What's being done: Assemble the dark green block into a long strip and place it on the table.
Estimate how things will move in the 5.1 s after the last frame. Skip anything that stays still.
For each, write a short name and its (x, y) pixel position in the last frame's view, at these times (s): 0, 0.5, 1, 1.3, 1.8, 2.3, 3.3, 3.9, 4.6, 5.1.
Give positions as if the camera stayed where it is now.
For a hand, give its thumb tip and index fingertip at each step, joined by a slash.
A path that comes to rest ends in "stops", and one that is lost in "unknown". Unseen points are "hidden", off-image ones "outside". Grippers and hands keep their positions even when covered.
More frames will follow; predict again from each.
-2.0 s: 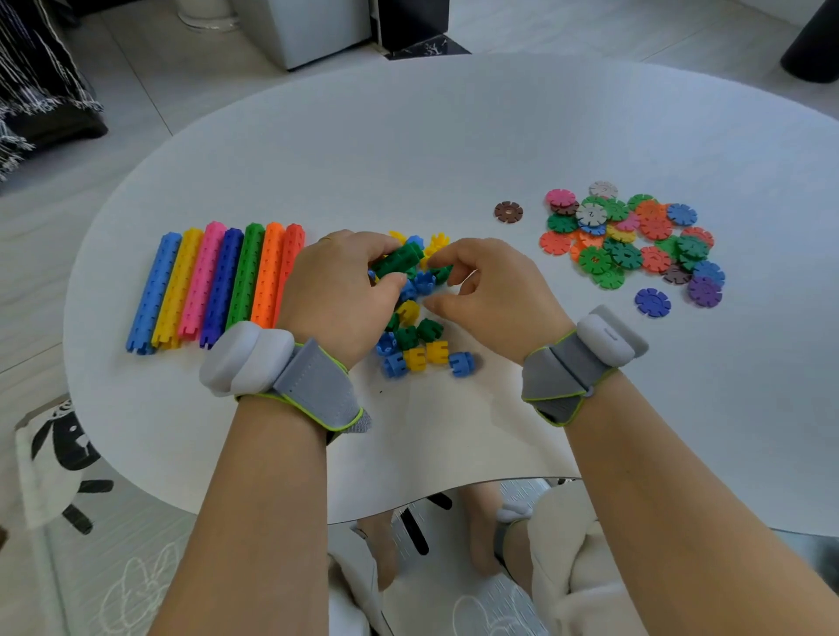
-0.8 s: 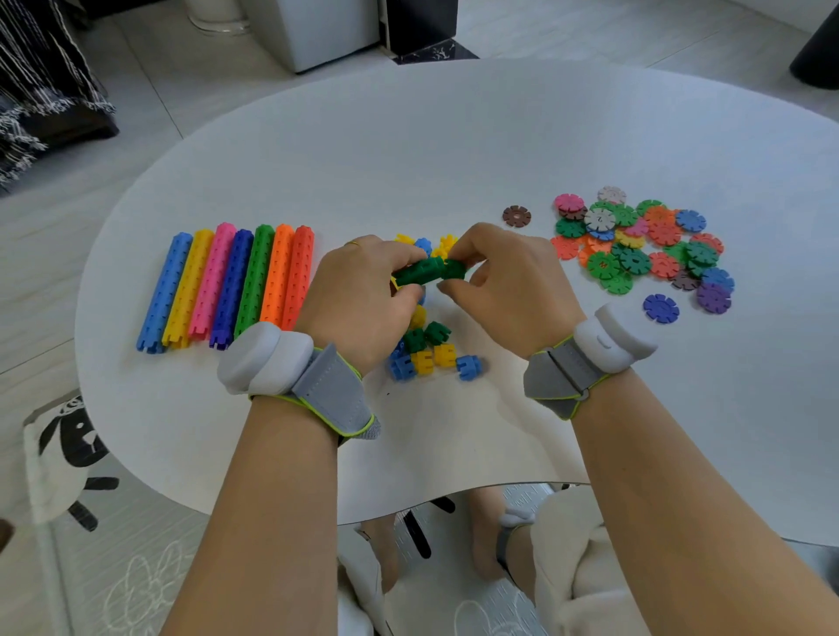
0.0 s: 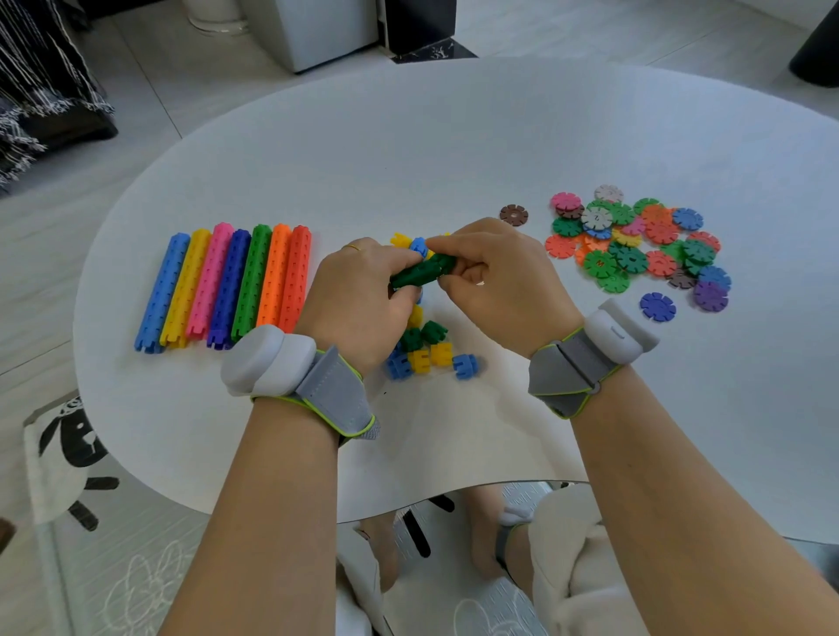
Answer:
dark green block strip: (421, 271) (409, 269) (404, 279) (408, 272) (413, 271) (414, 269) (421, 259) (419, 263) (385, 271) (382, 266)
dark green block: (434, 332) (434, 332) (439, 315) (455, 255) (444, 256) (448, 255) (453, 249) hidden hidden hidden
left hand: (415, 276)/(426, 242) (405, 272)/(414, 239) (401, 285)/(408, 253) (404, 278)/(412, 246) (409, 278)/(417, 247) (415, 275)/(423, 250) (420, 267)/(421, 243) (426, 273)/(426, 255) (377, 278)/(378, 257) (375, 272)/(375, 251)
right hand: (452, 271)/(426, 238) (465, 273)/(426, 225) (428, 314)/(418, 291) (458, 259)/(452, 249) (454, 248)/(442, 244) (457, 251)/(449, 247) (462, 246)/(453, 242) (455, 247)/(443, 240) (402, 326)/(404, 311) (400, 316)/(385, 292)

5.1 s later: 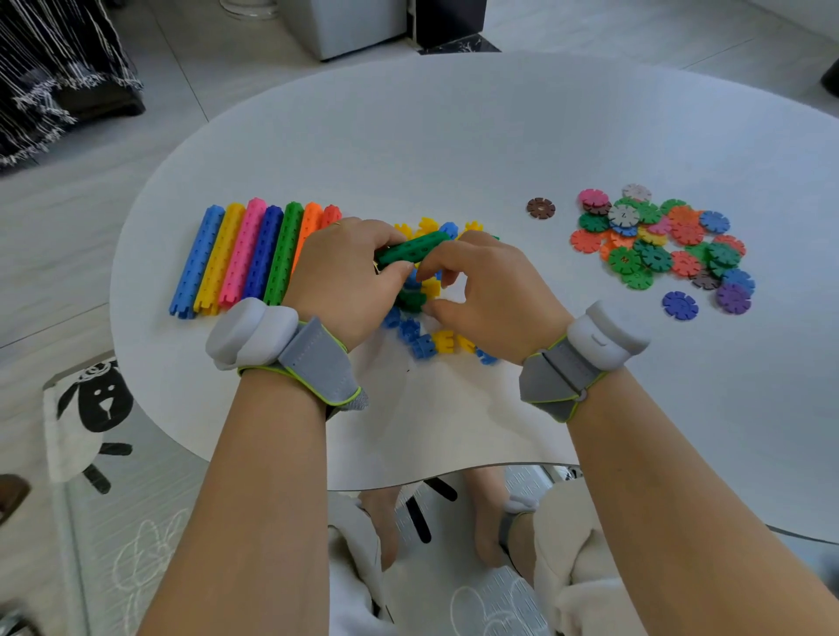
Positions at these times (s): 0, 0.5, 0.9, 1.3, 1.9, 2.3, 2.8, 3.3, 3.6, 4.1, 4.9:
dark green block strip: (413, 248) (414, 250) (427, 249) (433, 244) (422, 243) (380, 248) (378, 243) (393, 242) (399, 242) (400, 236) (392, 239)
dark green block: (414, 300) (470, 247) (475, 237) (477, 233) hidden hidden hidden hidden hidden hidden hidden
dark green block: hidden (401, 300) (401, 300) (401, 300) (401, 300) (401, 300) (408, 285) (439, 222) (438, 224) (438, 215) hidden
left hand: (406, 253)/(407, 233) (407, 256)/(410, 236) (416, 258)/(422, 234) (421, 254)/(426, 231) (410, 253)/(413, 231) (369, 256)/(372, 237) (367, 250)/(370, 232) (379, 251)/(384, 234) (383, 251)/(388, 233) (382, 250)/(387, 229) (380, 252)/(382, 229)
right hand: (427, 298)/(413, 274) (474, 260)/(466, 242) (479, 252)/(465, 227) (482, 235)/(468, 219) (472, 232)/(450, 210) (427, 250)/(437, 245) (406, 279)/(418, 283) (452, 219)/(446, 213) (451, 219)/(442, 211) (450, 211)/(442, 208) (438, 211)/(432, 213)

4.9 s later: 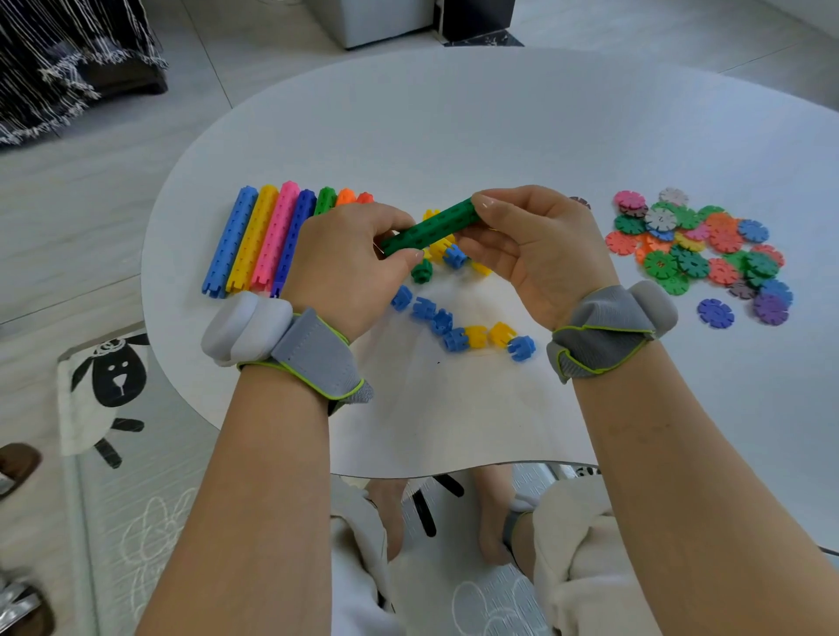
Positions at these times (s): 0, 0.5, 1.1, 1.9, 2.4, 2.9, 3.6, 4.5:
dark green block strip: (430, 228) (404, 222) (407, 227) (445, 233) (445, 235) (444, 231) (444, 223) (454, 224)
dark green block: (422, 270) (419, 275) (478, 215) (499, 217) hidden hidden hidden hidden
dark green block: (524, 239) (524, 239) (524, 239) (524, 239) (524, 239) (524, 215) (510, 208) (513, 202)
left hand: (418, 241)/(420, 218) (386, 230)/(386, 214) (389, 236)/(391, 213) (421, 241)/(428, 220) (419, 240)/(423, 221) (419, 238)/(424, 220) (423, 237)/(428, 217) (428, 237)/(429, 212)
right hand: (479, 202)/(473, 204) (412, 259)/(431, 254) (472, 234)/(485, 218) (509, 212)/(491, 200) (534, 226)/(529, 203) (521, 222)/(514, 212) (513, 198)/(509, 208) (516, 188)/(516, 199)

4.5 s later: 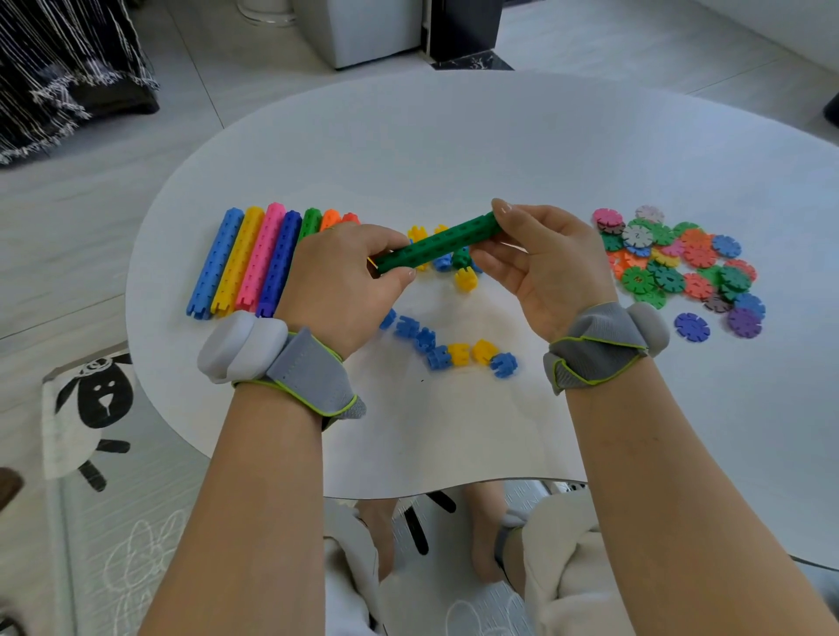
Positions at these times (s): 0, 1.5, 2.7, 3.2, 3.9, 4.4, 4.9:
dark green block strip: (435, 244) (398, 252) (413, 243) (410, 243) (338, 228) (329, 241) (349, 259)
dark green block: (461, 258) (479, 231) (475, 219) (469, 213) hidden hidden hidden
left hand: (410, 257)/(411, 233) (384, 261)/(381, 242) (399, 259)/(395, 238) (396, 258)/(392, 237) (336, 250)/(328, 244) (344, 267)/(332, 272) (370, 279)/(344, 280)
right hand: (495, 209)/(495, 219) (480, 219)/(486, 221) (491, 211)/(480, 210) (486, 209)/(471, 202) (431, 239)/(415, 229) (358, 273)/(344, 243) (406, 261)/(393, 234)

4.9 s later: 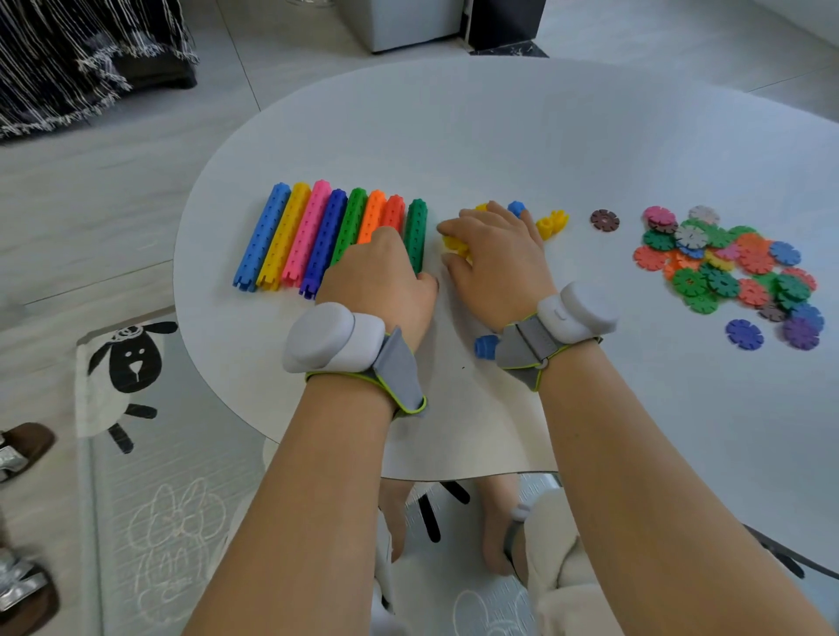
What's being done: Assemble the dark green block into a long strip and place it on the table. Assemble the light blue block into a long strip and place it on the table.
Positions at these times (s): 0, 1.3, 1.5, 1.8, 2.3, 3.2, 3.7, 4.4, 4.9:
dark green block strip: (416, 236) (431, 208) stops
light blue block strip: hidden hidden hidden (480, 285) (480, 266) (483, 262) (478, 267) (451, 253) (482, 245)
light blue block: hidden hidden hidden (502, 275) (517, 249) (500, 263) (491, 265) hidden hidden
left hand: (415, 262)/(390, 262) (493, 275)/(497, 216) (480, 282)/(469, 247) (485, 287)/(480, 260) (490, 281)/(486, 256) (475, 274)/(486, 247) (476, 278)/(487, 257) (449, 264)/(454, 244) (484, 258)/(484, 238)
right hand: (451, 247)/(438, 219) (511, 239)/(492, 217) (513, 267)/(506, 253) (501, 277)/(497, 257) (518, 261)/(516, 236) (509, 266)/(509, 256) (499, 262)/(487, 253) (505, 235)/(491, 214) (513, 234)/(503, 213)

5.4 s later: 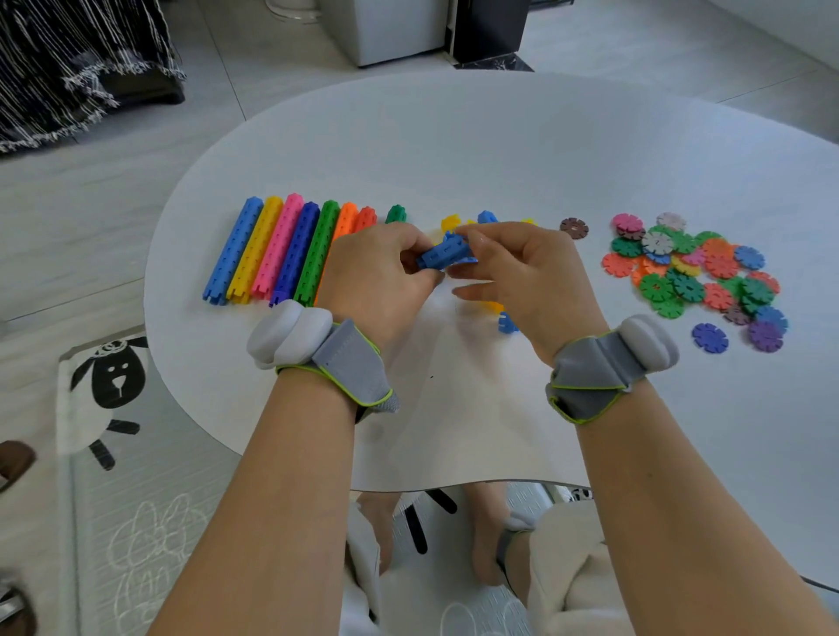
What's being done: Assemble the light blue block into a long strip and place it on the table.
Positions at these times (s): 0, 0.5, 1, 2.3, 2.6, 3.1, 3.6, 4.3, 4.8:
light blue block strip: (443, 253) (410, 250) (429, 260) (440, 269) (456, 274) (457, 279) (456, 274) (456, 260) (455, 263)
light blue block: hidden (433, 274) (469, 248) (465, 264) hidden hidden hidden hidden hidden
light blue block: (507, 324) (507, 324) (507, 324) (507, 324) (507, 324) (508, 307) (489, 256) (483, 256) (480, 259)
left hand: (438, 270)/(438, 251) (403, 259)/(401, 242) (418, 274)/(423, 254) (460, 270)/(465, 257) (473, 272)/(472, 267) (470, 278)/(465, 262) (468, 274)/(469, 266) (464, 257)/(462, 252) (466, 259)/(469, 251)
right hand: (476, 241)/(456, 232) (436, 266)/(431, 247) (492, 248)/(473, 243) (471, 261)/(466, 250) (488, 249)/(485, 265) (491, 313)/(483, 298) (497, 251)/(499, 257) (489, 246)/(485, 242) (488, 247)/(483, 245)

